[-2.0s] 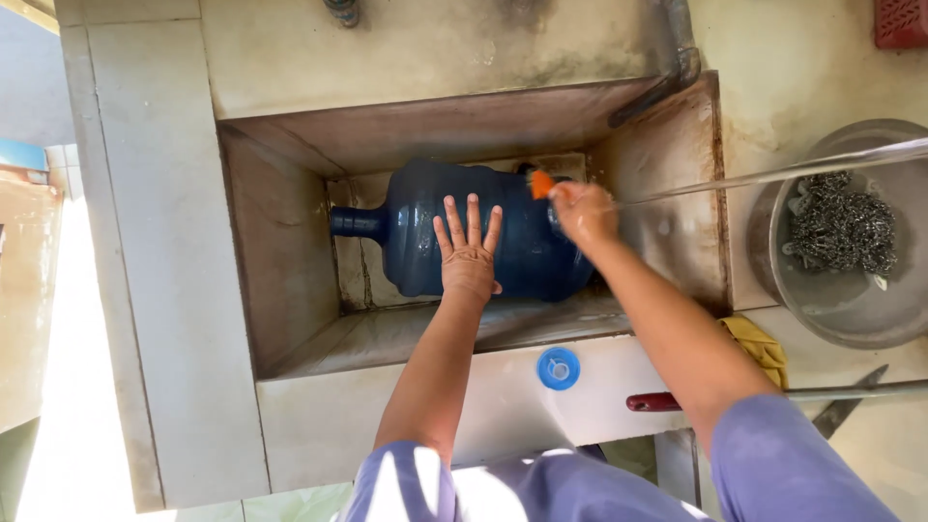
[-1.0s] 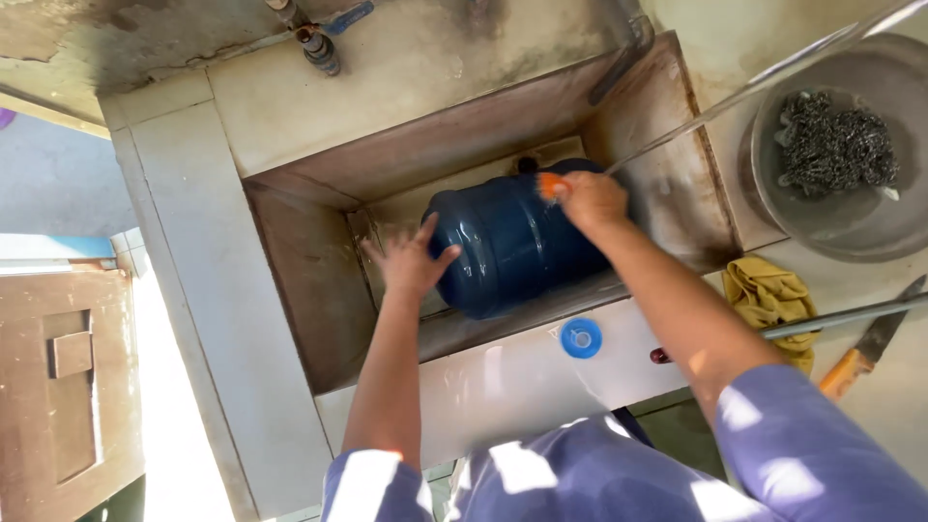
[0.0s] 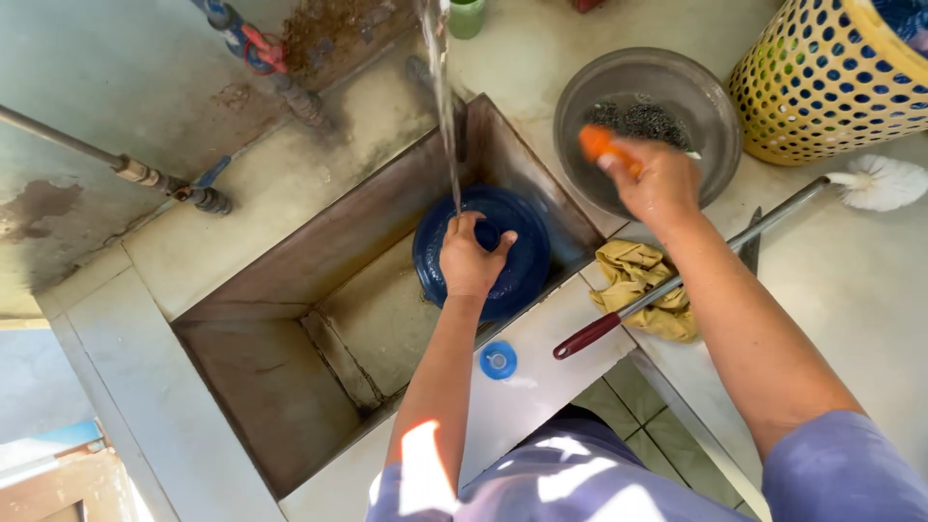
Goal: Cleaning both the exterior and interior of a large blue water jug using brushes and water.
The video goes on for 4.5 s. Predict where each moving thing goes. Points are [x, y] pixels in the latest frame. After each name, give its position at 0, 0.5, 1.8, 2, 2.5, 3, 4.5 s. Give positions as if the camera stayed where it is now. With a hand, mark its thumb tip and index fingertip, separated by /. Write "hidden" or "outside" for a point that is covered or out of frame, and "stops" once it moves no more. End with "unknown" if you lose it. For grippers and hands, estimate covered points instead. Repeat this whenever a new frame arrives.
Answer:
large blue water jug: [486, 254] [411, 294] [377, 280] [370, 308] [377, 329] [394, 316] [353, 354]
orange scrub brush: [609, 149] [604, 213] stops
steel wool scourer: [638, 123] [638, 123] [638, 123] [638, 123] [597, 155] [604, 157] [370, 264]
left hand: [514, 237]/[482, 221] [260, 337]/[276, 348] [291, 325]/[336, 331] [269, 318]/[330, 306] [329, 311]/[297, 282] [345, 296]/[318, 264] [305, 310]/[291, 277]
right hand: [602, 161]/[615, 144] [619, 183]/[595, 148] [359, 372]/[337, 306] [374, 401]/[348, 344] [590, 160]/[592, 127] [607, 162]/[593, 140] [347, 281]/[341, 265]

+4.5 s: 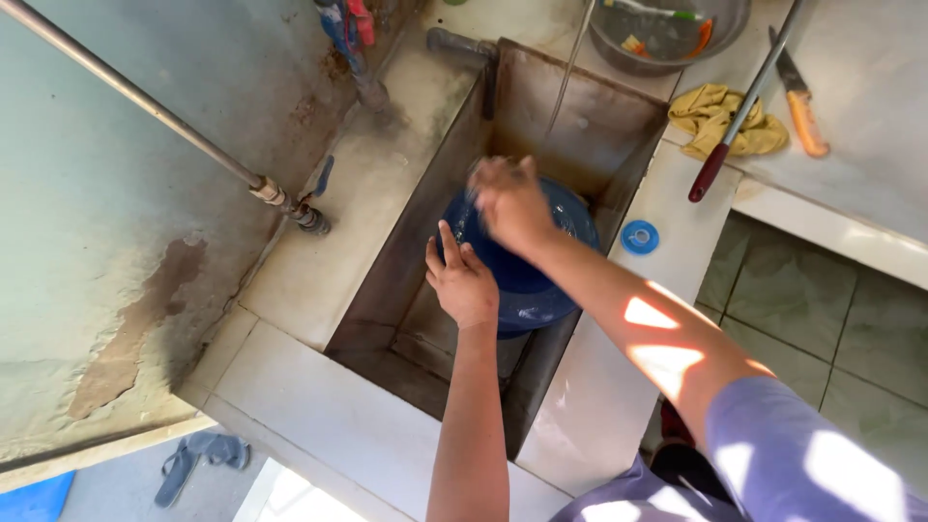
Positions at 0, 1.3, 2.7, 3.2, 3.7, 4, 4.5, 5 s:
large blue water jug: [525, 261] [514, 249] [505, 274] [512, 261] [510, 245] [509, 237] [505, 248] [509, 240]
steel wool scourer: [500, 181] [519, 218] [516, 212] [425, 245] [452, 167] [432, 228] [457, 158] [434, 215]
left hand: [464, 244]/[439, 220] [458, 221]/[447, 198] [456, 254]/[436, 232] [486, 262]/[432, 240] [484, 244]/[424, 252] [483, 242]/[432, 249] [481, 247]/[430, 238] [485, 244]/[432, 254]
right hand: [488, 203]/[476, 193] [504, 224]/[500, 187] [501, 220]/[496, 185] [413, 263]/[415, 247] [421, 186]/[430, 175] [412, 245]/[421, 220] [426, 175]/[448, 161] [416, 213]/[429, 188]

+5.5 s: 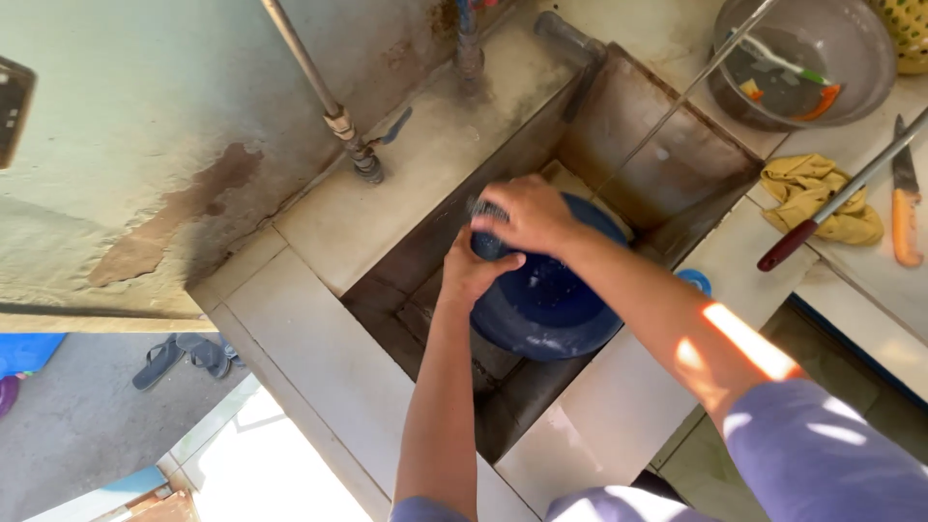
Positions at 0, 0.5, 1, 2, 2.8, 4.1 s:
large blue water jug: [551, 278] [555, 249] [563, 255] [553, 266] [546, 262] [500, 287]
steel wool scourer: [493, 215] [566, 186] [596, 196] [558, 191] [493, 205] [484, 212]
left hand: [526, 262]/[469, 219] [505, 223]/[482, 200] [510, 213]/[496, 189] [513, 208]/[502, 188] [519, 244]/[462, 212] [455, 274]/[415, 267]
right hand: [473, 233]/[482, 210] [531, 208]/[541, 181] [581, 212]/[578, 196] [551, 215]/[537, 188] [456, 215]/[467, 200] [446, 216]/[465, 195]

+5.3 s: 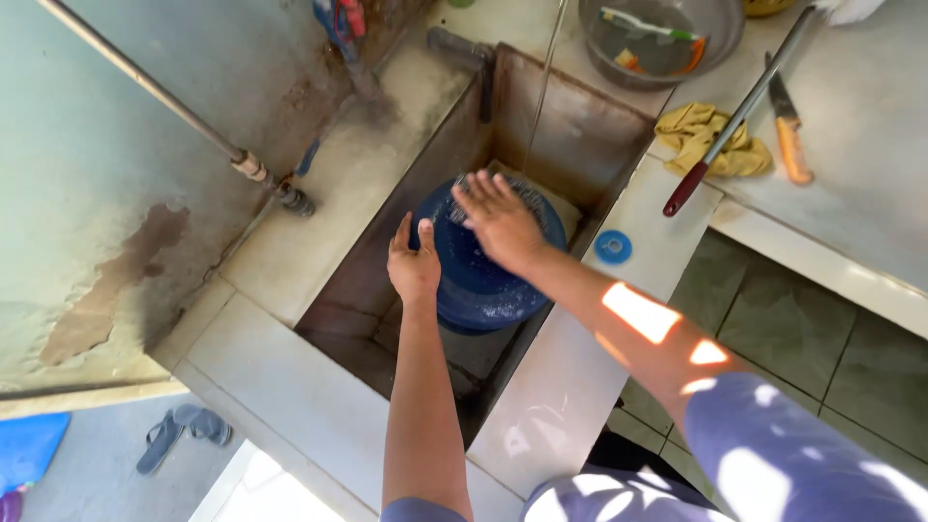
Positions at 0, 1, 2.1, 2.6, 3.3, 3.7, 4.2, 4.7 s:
large blue water jug: [486, 255] [567, 169] [456, 241] [493, 189] [504, 205] [529, 186] [518, 205] [522, 204]
steel wool scourer: [476, 203] [697, 36] stops
long-handled bottle brush: [754, 93] [754, 93] [754, 93] [754, 93] [754, 93] [754, 93] [785, 89] [782, 81]
left hand: [427, 220]/[408, 213] [541, 113]/[512, 95] [381, 201]/[395, 203] [415, 260]/[401, 183] [450, 181]/[446, 155] [561, 162]/[522, 102] [545, 157]/[510, 130] [567, 150]/[527, 136]
right hand: [469, 222]/[458, 187] [571, 75]/[565, 66] [510, 233]/[528, 239] [532, 242]/[582, 196] [554, 179]/[535, 196] [538, 216]/[548, 213] [684, 156]/[735, 137] [716, 143]/[738, 138]

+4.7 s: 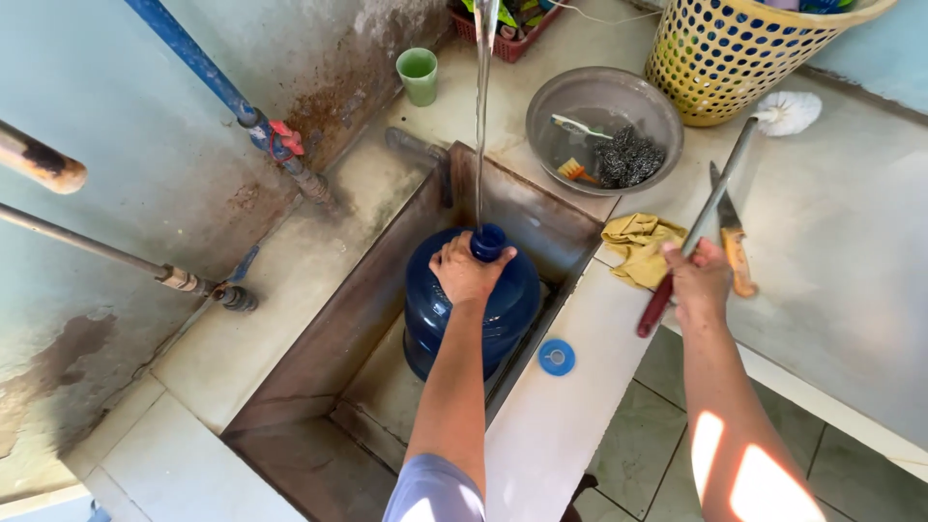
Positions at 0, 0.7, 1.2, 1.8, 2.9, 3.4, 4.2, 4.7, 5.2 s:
large blue water jug: [470, 304] [464, 307] [405, 375] [401, 406] [386, 426] [384, 409] [360, 409] [348, 404] [325, 427]
long-handled bottle brush: [721, 188] [664, 231] [710, 228] hidden outside outside outside [393, 474] [312, 418]
left hand: [513, 251]/[474, 236] [505, 255]/[470, 235] [448, 360]/[421, 332] [445, 407]/[406, 357] [447, 390]/[417, 362] [449, 402]/[428, 364] [441, 406]/[420, 378] [420, 418]/[398, 395] [374, 416]/[349, 385]
right hand: [661, 247]/[683, 242] [725, 352]/[715, 300] [759, 271]/[724, 235] [655, 299]/[638, 273] outside unknown

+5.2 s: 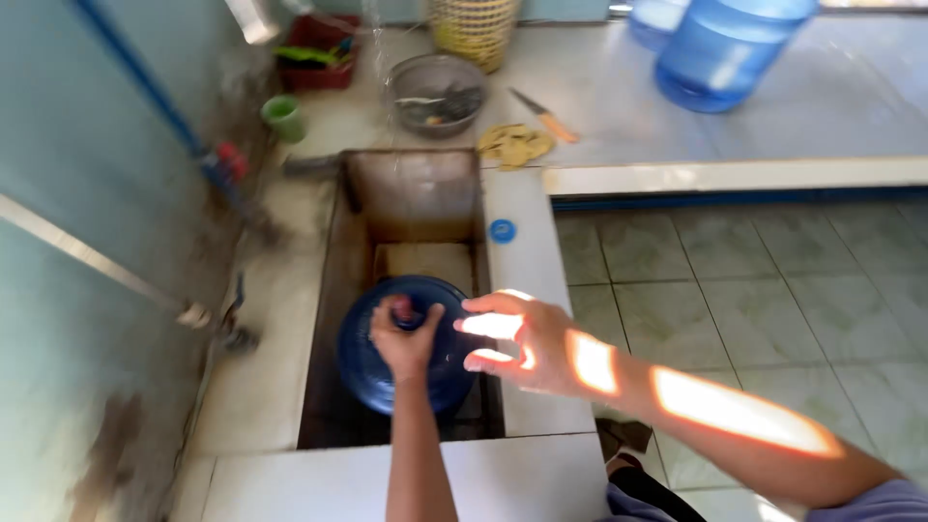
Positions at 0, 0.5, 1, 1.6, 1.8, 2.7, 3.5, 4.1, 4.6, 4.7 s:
large blue water jug: [409, 345] [660, 295] [853, 352] [652, 309] [638, 321] [652, 314] [579, 319] [606, 295] [617, 273] [623, 277]
long-handled bottle brush: [403, 309] outside outside [694, 361] [741, 424] [666, 351] [611, 366] [646, 393] [682, 426] [649, 363]
left hand: [439, 308]/[405, 301] [745, 316]/[733, 284] outside [817, 452]/[845, 429] [809, 450]/[833, 439] [799, 425]/[820, 410] [726, 396]/[700, 396] [726, 403]/[712, 400] [731, 381]/[717, 384] [744, 382]/[728, 386]
right hand: [471, 366]/[464, 324] outside outside [825, 479]/[824, 459] [803, 483]/[797, 462] [785, 503]/[801, 501] [739, 502]/[759, 515] outside outside outside

